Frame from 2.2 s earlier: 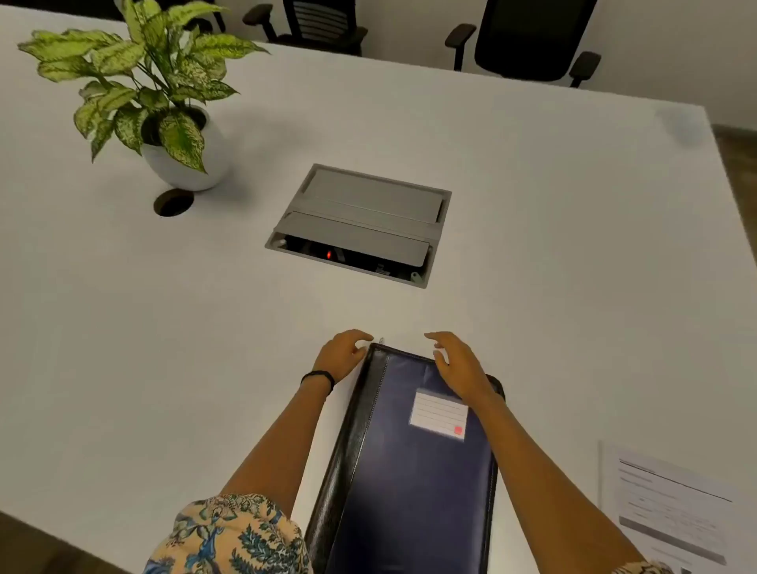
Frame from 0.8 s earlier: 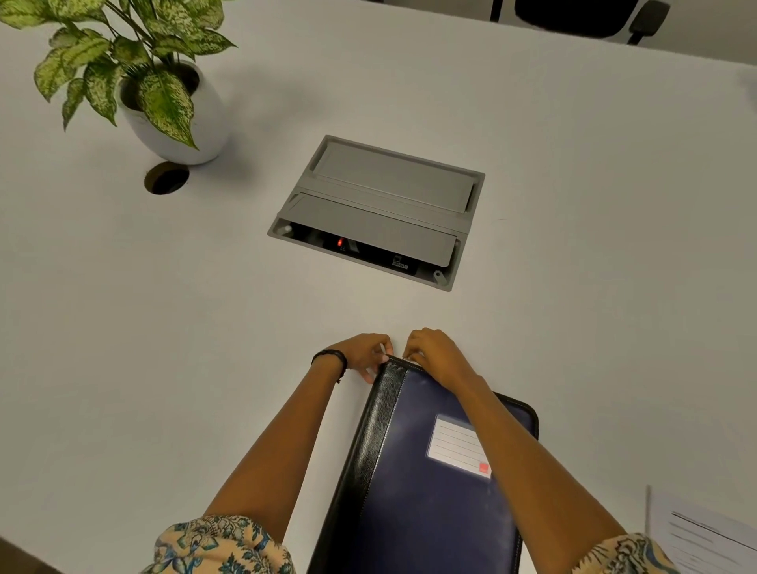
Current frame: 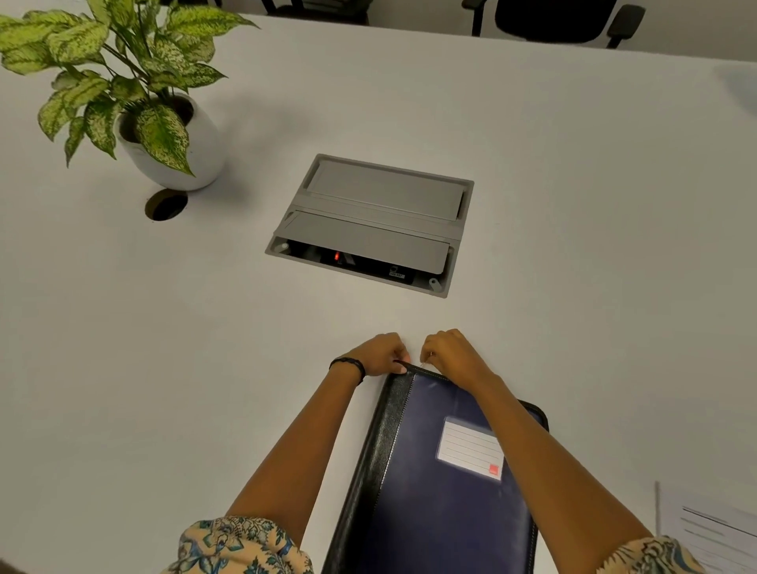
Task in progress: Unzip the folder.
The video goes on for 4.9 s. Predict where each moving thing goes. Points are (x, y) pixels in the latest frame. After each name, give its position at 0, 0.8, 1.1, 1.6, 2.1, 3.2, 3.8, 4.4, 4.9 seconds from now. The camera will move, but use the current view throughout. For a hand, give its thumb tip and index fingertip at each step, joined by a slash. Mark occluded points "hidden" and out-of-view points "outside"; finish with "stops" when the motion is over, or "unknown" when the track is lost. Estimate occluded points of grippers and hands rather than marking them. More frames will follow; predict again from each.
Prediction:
navy blue zip folder: (440, 491) (439, 494) (432, 491) (433, 495) (439, 493) (433, 498) (438, 508) (431, 508) (431, 510)
left hand: (401, 367)/(403, 363) (404, 359)/(402, 358) (394, 352)/(393, 352) (425, 360)/(423, 359) (452, 366)/(450, 370) (515, 383)/(509, 385) (525, 390)/(522, 393) (535, 430)/(545, 409) (529, 458)/(536, 466)
right hand: (428, 353)/(422, 359) (445, 353)/(435, 362) (467, 359)/(460, 365) (482, 365)/(472, 370) (490, 362)/(485, 373) (549, 403)/(539, 402) (571, 449)/(562, 443) (549, 487)/(539, 483) (545, 489)/(536, 480)

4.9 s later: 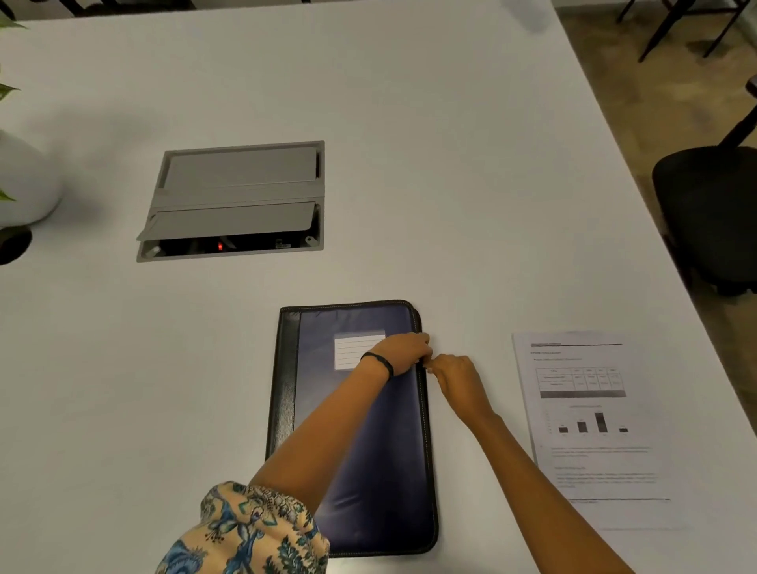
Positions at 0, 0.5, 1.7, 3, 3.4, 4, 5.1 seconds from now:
left hand: (412, 351)/(422, 356) (425, 349)/(426, 342) (420, 391)/(423, 392) (426, 454)/(428, 451) (424, 451)/(428, 451) (416, 547)/(415, 554) (397, 552)/(392, 552)
right hand: (429, 369)/(424, 366) (436, 401)/(427, 391) (439, 444)/(432, 437) (452, 526)/(442, 519) (433, 552)/(427, 538) (432, 557)/(426, 549) (423, 509)/(433, 521)

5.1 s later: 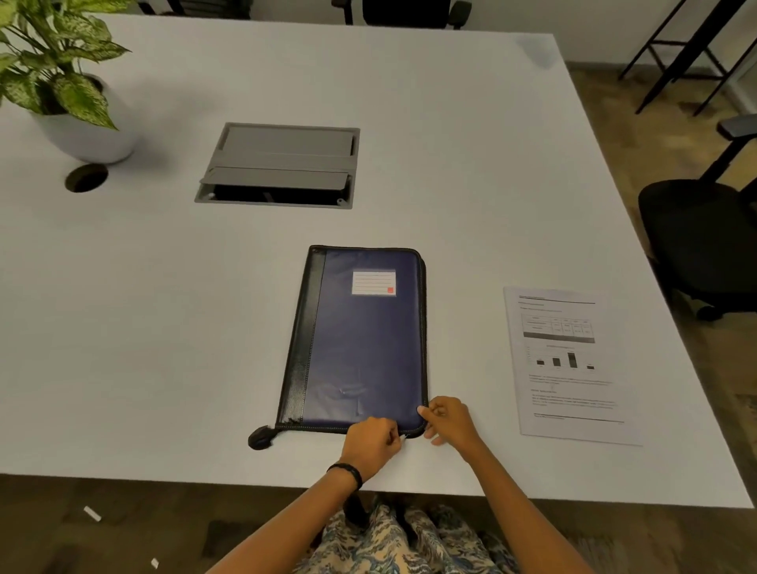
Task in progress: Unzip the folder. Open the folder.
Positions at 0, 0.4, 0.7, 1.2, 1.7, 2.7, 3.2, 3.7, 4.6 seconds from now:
navy blue zip folder: (357, 337) (356, 338) (357, 338) (357, 338) (357, 340) (357, 341) (364, 341) (394, 337) (385, 338)
left hand: (395, 432)/(389, 437) (350, 430)/(346, 436) (318, 431)/(313, 438) (296, 432)/(293, 436) (298, 435)/(297, 442) (277, 436)/(272, 450) (269, 386)/(270, 375) (330, 374)/(322, 348) (314, 281)/(297, 241)
right hand: (419, 406)/(426, 417) (419, 406)/(425, 415) (419, 406)/(424, 414) (419, 408)/(424, 415) (411, 390)/(422, 402) (408, 381)/(429, 398) (420, 380)/(440, 396) (448, 373)/(440, 363) (353, 366)/(346, 374)

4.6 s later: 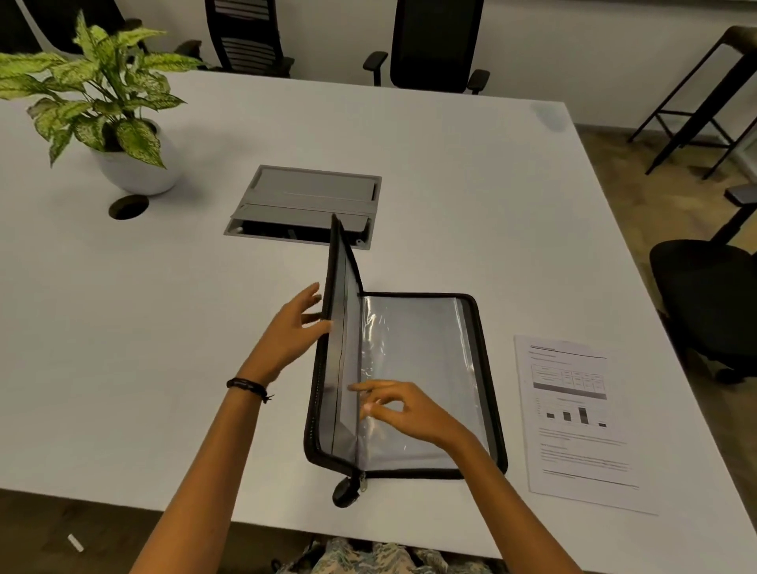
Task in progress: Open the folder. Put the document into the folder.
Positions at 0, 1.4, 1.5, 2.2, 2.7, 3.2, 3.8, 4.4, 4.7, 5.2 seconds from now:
navy blue zip folder: (396, 379) (360, 393) stops
printed paper document: (576, 417) (576, 417) (576, 417) (576, 417) (578, 416) (580, 410) (648, 394) (612, 392) (527, 369) (466, 377)
left hand: (333, 319)/(320, 280) (231, 377)/(225, 351) (235, 383)/(224, 358) (487, 394)/(481, 368) (527, 425)/(534, 417) (538, 409)/(546, 398) (557, 371)/(576, 364) (528, 379)/(543, 372) (463, 365)/(473, 357) (393, 336)/(400, 323)
right hand: (364, 405)/(356, 413) (501, 443)/(503, 431) (504, 443)/(505, 430) (562, 461)/(564, 437) (557, 464)/(566, 435) (588, 448)/(603, 430) (669, 424)/(691, 417) (640, 422)/(650, 414) (560, 381)/(569, 368) (494, 375)/(498, 366)

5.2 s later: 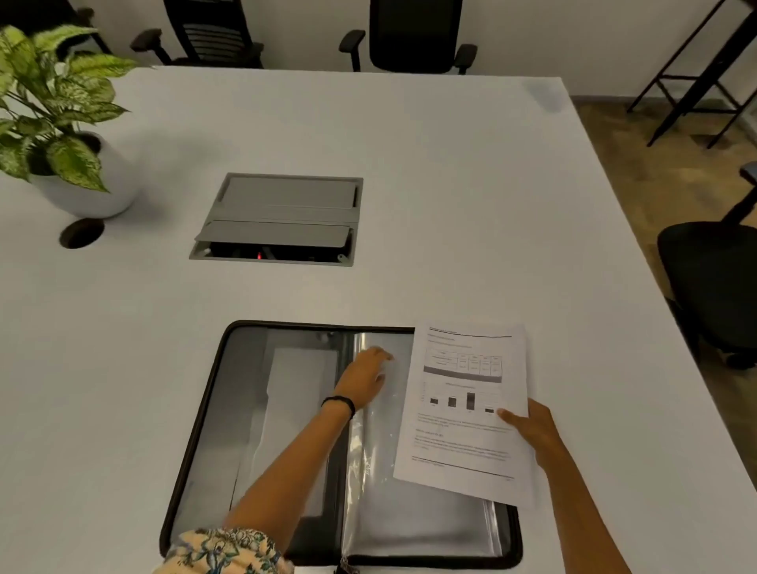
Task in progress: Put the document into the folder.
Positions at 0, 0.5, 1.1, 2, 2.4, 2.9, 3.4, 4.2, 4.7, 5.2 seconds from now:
printed paper document: (466, 409) (468, 403) (484, 340) (449, 244) (428, 249) (432, 276) (431, 280) (416, 292) (410, 302) (407, 321)
left hand: (381, 373)/(389, 356) (381, 368)/(378, 333) (384, 358)/(382, 331) (396, 347)/(387, 339) (397, 348)/(389, 344) (377, 336)/(376, 334) (367, 334)/(362, 335) (360, 332)/(359, 333) (366, 302)/(359, 290) (357, 318)/(357, 305)
right hand: (497, 412)/(501, 398) (508, 395)/(504, 390) (517, 354)/(515, 351) (463, 274)/(464, 271) (443, 278)/(444, 273) (456, 285)/(456, 285) (454, 286)/(453, 286) (444, 289)/(444, 288) (444, 297)/(444, 296) (442, 298)/(443, 290)

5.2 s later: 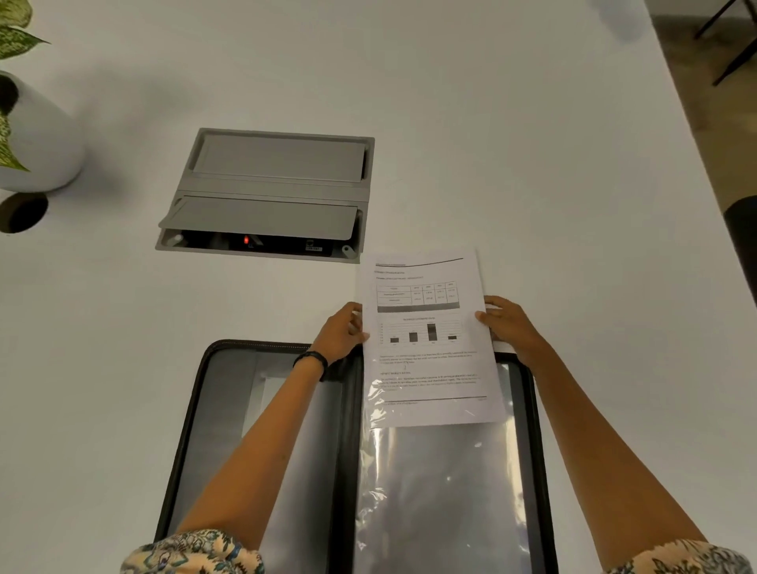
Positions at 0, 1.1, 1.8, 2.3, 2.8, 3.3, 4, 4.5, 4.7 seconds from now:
printed paper document: (428, 337) (429, 333) (431, 364) (433, 406) (434, 445) (436, 469) (436, 479) stops
left hand: (367, 334)/(366, 316) (381, 263)/(372, 232) (374, 290)/(370, 265) (369, 316)/(373, 304) (366, 334)/(371, 335) (371, 334)/(375, 360) (380, 369)/(379, 363) (380, 434)/(375, 383) (379, 471)/(375, 409)
right hand: (476, 314)/(476, 300) (466, 264)/(471, 231) (473, 289)/(472, 261) (485, 310)/(472, 304) (492, 335)/(478, 338) (490, 358)/(480, 358) (479, 362)/(492, 379) (486, 421)/(494, 384) (488, 458)/(502, 418)

